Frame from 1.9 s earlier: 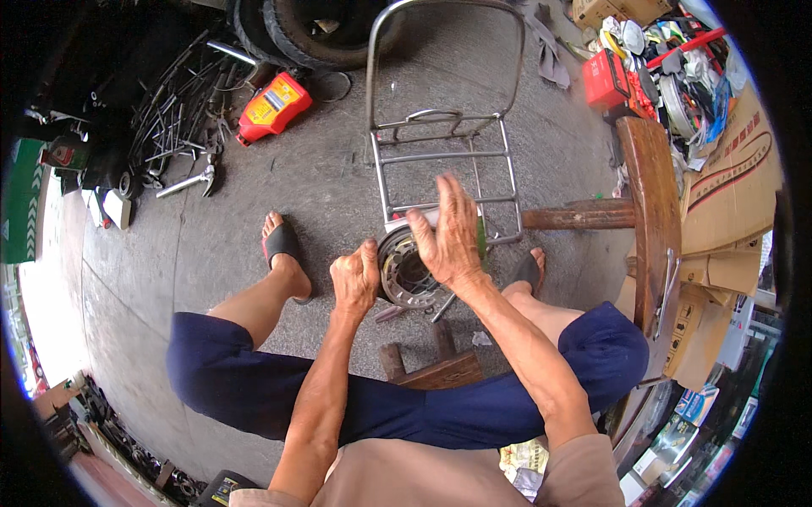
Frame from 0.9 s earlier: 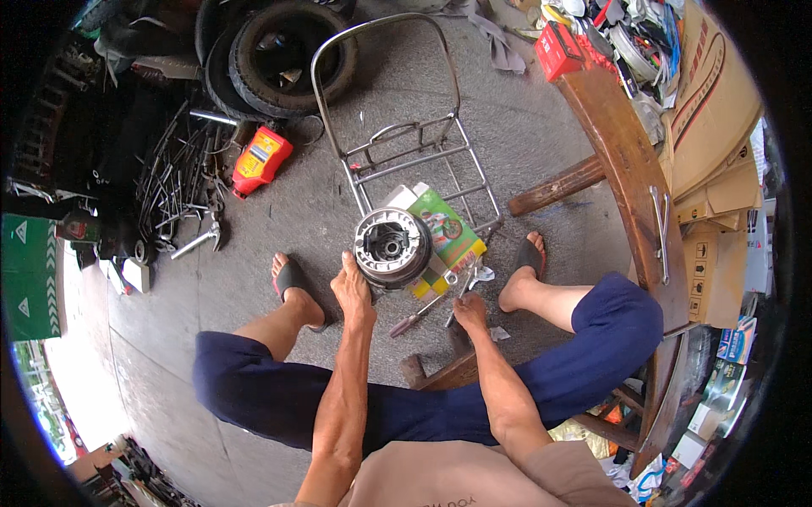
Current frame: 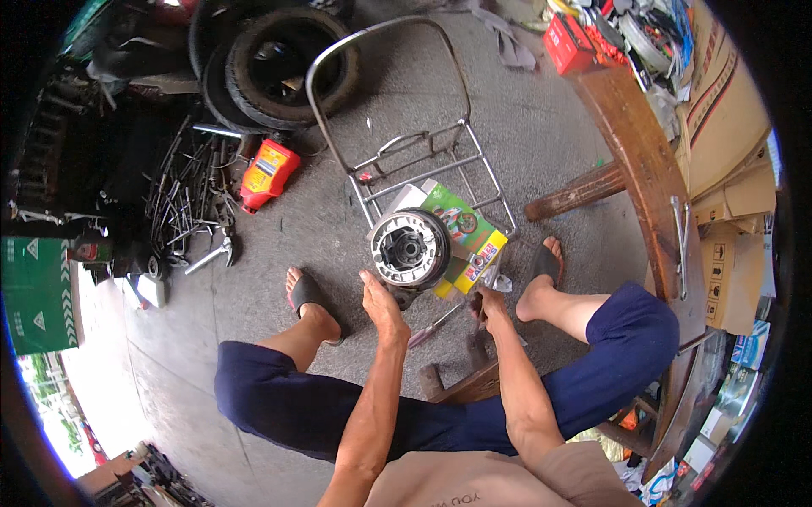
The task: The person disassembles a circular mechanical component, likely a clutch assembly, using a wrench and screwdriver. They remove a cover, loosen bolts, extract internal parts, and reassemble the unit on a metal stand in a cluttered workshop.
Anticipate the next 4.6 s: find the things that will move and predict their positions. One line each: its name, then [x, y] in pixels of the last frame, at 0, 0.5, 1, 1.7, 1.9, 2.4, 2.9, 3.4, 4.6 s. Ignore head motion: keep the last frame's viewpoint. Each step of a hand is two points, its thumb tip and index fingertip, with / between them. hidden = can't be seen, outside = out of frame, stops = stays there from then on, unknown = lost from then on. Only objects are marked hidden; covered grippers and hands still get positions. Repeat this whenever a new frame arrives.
round metal drum brake assembly: [409, 250] [412, 240] [414, 243] [417, 229] [414, 230] [414, 237] [418, 239] stops
T-handle socket wrench: [490, 281] [522, 251] [401, 317] [462, 285] [457, 323] [462, 333] [441, 346] [436, 355] [373, 342]
left hand: [363, 271]/[384, 270] [411, 282]/[402, 281] [409, 284]/[407, 294] [371, 251]/[372, 253] [375, 257]/[368, 255] [407, 306]/[383, 276] [416, 301]/[392, 280] [417, 302]/[397, 283] [408, 307]/[396, 282]
right hand: [479, 284]/[473, 296] [528, 261]/[533, 272] [551, 227]/[565, 245] [535, 308]/[539, 322] [521, 347]/[521, 358] [517, 352]/[513, 369] [511, 369]/[511, 384] [513, 375]/[513, 388] [474, 354]/[483, 367]

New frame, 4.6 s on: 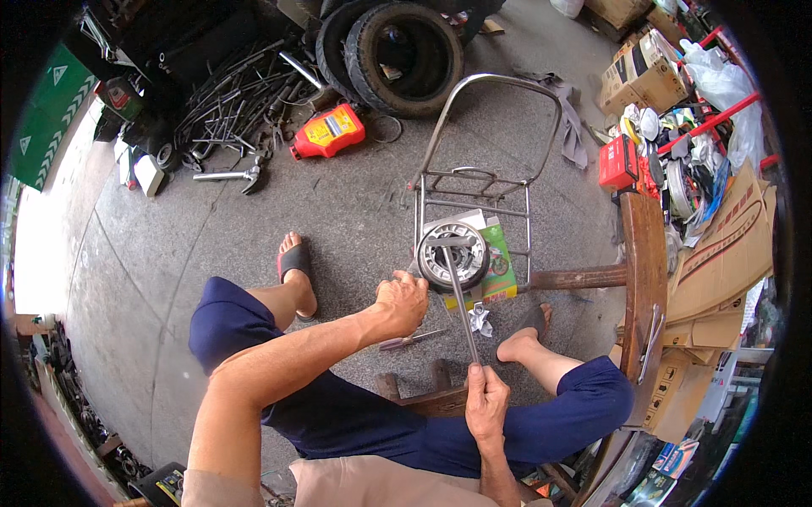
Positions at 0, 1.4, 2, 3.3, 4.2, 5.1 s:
T-handle socket wrench: [461, 302] [441, 307] [480, 314] [498, 312] [469, 331] [464, 286]
right hand: [474, 365]/[469, 382] [466, 364]/[471, 385] [490, 363]/[484, 369] [506, 377]/[498, 389] [482, 392]/[478, 412] [473, 346]/[470, 366]

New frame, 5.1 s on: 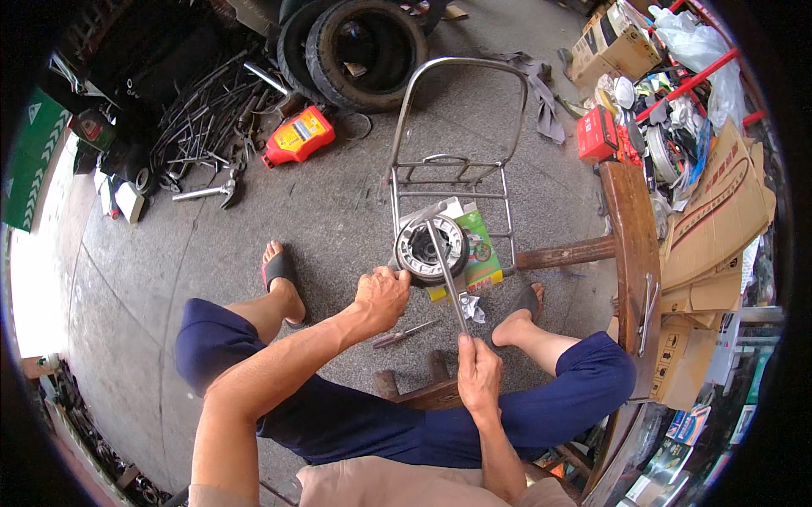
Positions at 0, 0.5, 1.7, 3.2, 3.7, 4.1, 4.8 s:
round metal drum brake assembly: [431, 248] [431, 250] [430, 248] [426, 250] [429, 245] [435, 228] [520, 248]
T-handle socket wrench: [447, 276] [452, 277] [490, 233] [490, 243] [487, 239] [493, 236] [507, 270]
left hand: [397, 310]/[394, 279] [397, 310]/[392, 281] [390, 302]/[392, 283] [400, 287]/[379, 273] [403, 264]/[393, 266] [390, 220]/[393, 245] [430, 213]/[467, 258]
right hand: [463, 336]/[463, 357] [474, 342]/[473, 362] [501, 287]/[499, 301] [495, 290]/[502, 293] [460, 290]/[467, 295] [465, 275]/[471, 279] [517, 331]/[516, 308]

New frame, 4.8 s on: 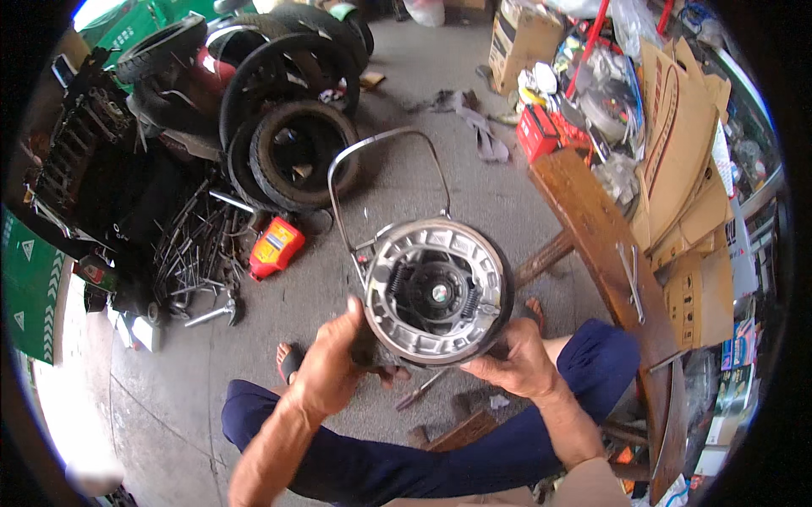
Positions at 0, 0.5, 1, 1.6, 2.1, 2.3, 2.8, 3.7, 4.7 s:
round metal drum brake assembly: [438, 293] [405, 254] [391, 260] [390, 256] [413, 269] [418, 272] [404, 270] [407, 260] [403, 261]
T-handle socket wrench: [460, 309] [469, 343] [470, 305] [469, 261] hidden hidden hidden [465, 323] [472, 313]
left hand: [348, 296]/[400, 316] [324, 246]/[379, 264] [318, 261]/[369, 268] [318, 239]/[357, 239] [318, 242]/[376, 255] [322, 249]/[380, 257] [321, 259]/[379, 261] [326, 253]/[390, 260] [332, 243]/[392, 266]
right hand: [460, 362]/[457, 342] [437, 313]/[428, 292] [407, 307]/[414, 283] [424, 315]/[422, 294] [428, 345]/[418, 318] [422, 328]/[419, 304] [417, 310]/[413, 288] [484, 250]/[437, 285] [480, 244]/[444, 293]

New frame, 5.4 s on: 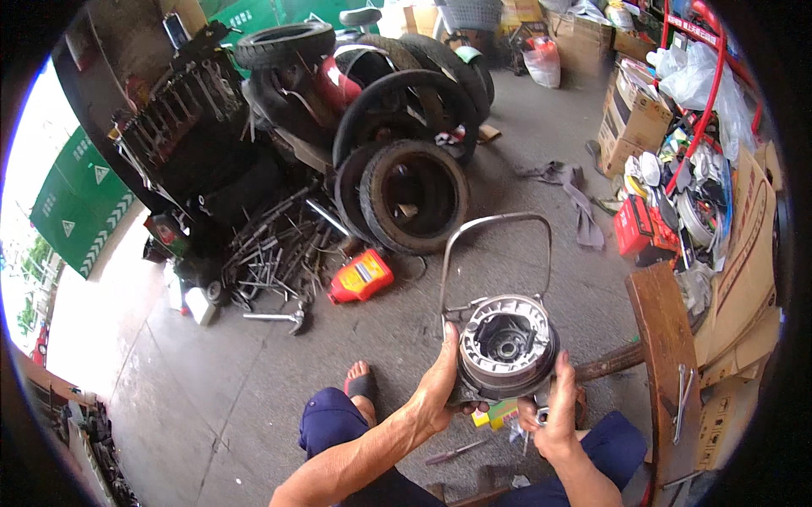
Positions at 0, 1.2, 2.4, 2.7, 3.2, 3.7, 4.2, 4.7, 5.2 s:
round metal drum brake assembly: [506, 346] [515, 340] [510, 354] [511, 349] [506, 351] [511, 347] [490, 351] [482, 352] [482, 368]
T-handle socket wrench: [540, 411] [542, 405] [542, 400] [535, 397] [543, 394] [536, 401] [551, 394] [539, 397] [556, 407]
left hand: [448, 328]/[493, 358] [426, 315]/[475, 343] [436, 340]/[481, 376] [437, 342]/[485, 367] [431, 330]/[482, 367] [433, 336]/[483, 361] [439, 324]/[489, 356] [445, 333]/[489, 353] [454, 320]/[470, 351]
right hand: [567, 351]/[522, 381] [571, 347]/[517, 392] [561, 348]/[515, 396] [562, 346]/[517, 369] [566, 342]/[520, 394] [565, 345]/[520, 365] [570, 336]/[528, 384] [555, 340]/[526, 362] [545, 369]/[549, 392]

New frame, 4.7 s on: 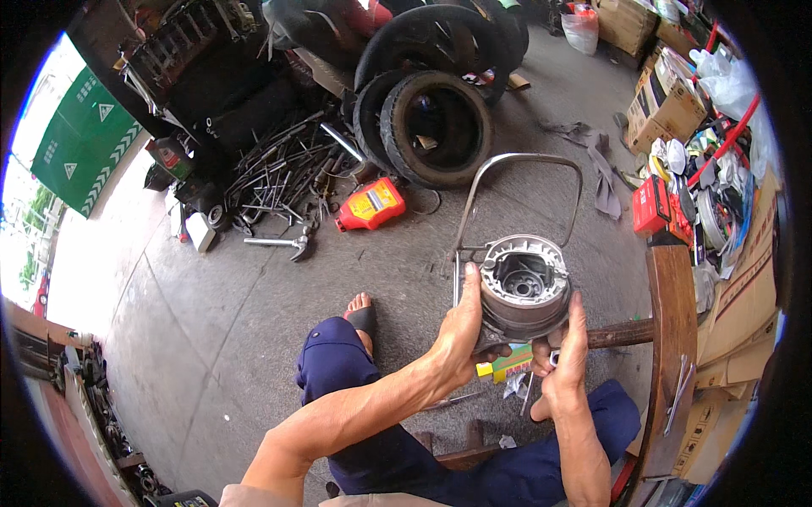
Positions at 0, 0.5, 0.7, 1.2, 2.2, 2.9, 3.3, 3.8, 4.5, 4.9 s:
round metal drum brake assembly: [524, 286] [518, 307] [519, 319] [506, 329] [503, 339] [497, 322] stops
T-handle socket wrench: [554, 355] [570, 368] [521, 392] [538, 328] [538, 329] [536, 329] [595, 325] [530, 382] [516, 380] [500, 377]
left hand: [466, 267]/[509, 297] [479, 254]/[486, 293] [446, 223]/[487, 256] [436, 236]/[484, 288] [465, 263]/[480, 294] [469, 360]/[451, 348] [466, 356]/[454, 347] [445, 302]/[434, 282] [436, 275]/[425, 261] [436, 282]/[427, 267]
right hand: [579, 295]/[545, 314] [567, 324]/[565, 350] [526, 351]/[544, 349] [483, 360]/[503, 357] [514, 376]/[512, 373] [522, 377]/[518, 386] [562, 388]/[552, 395] [515, 444]/[497, 458] [506, 440]/[491, 455] [498, 436]/[486, 452]

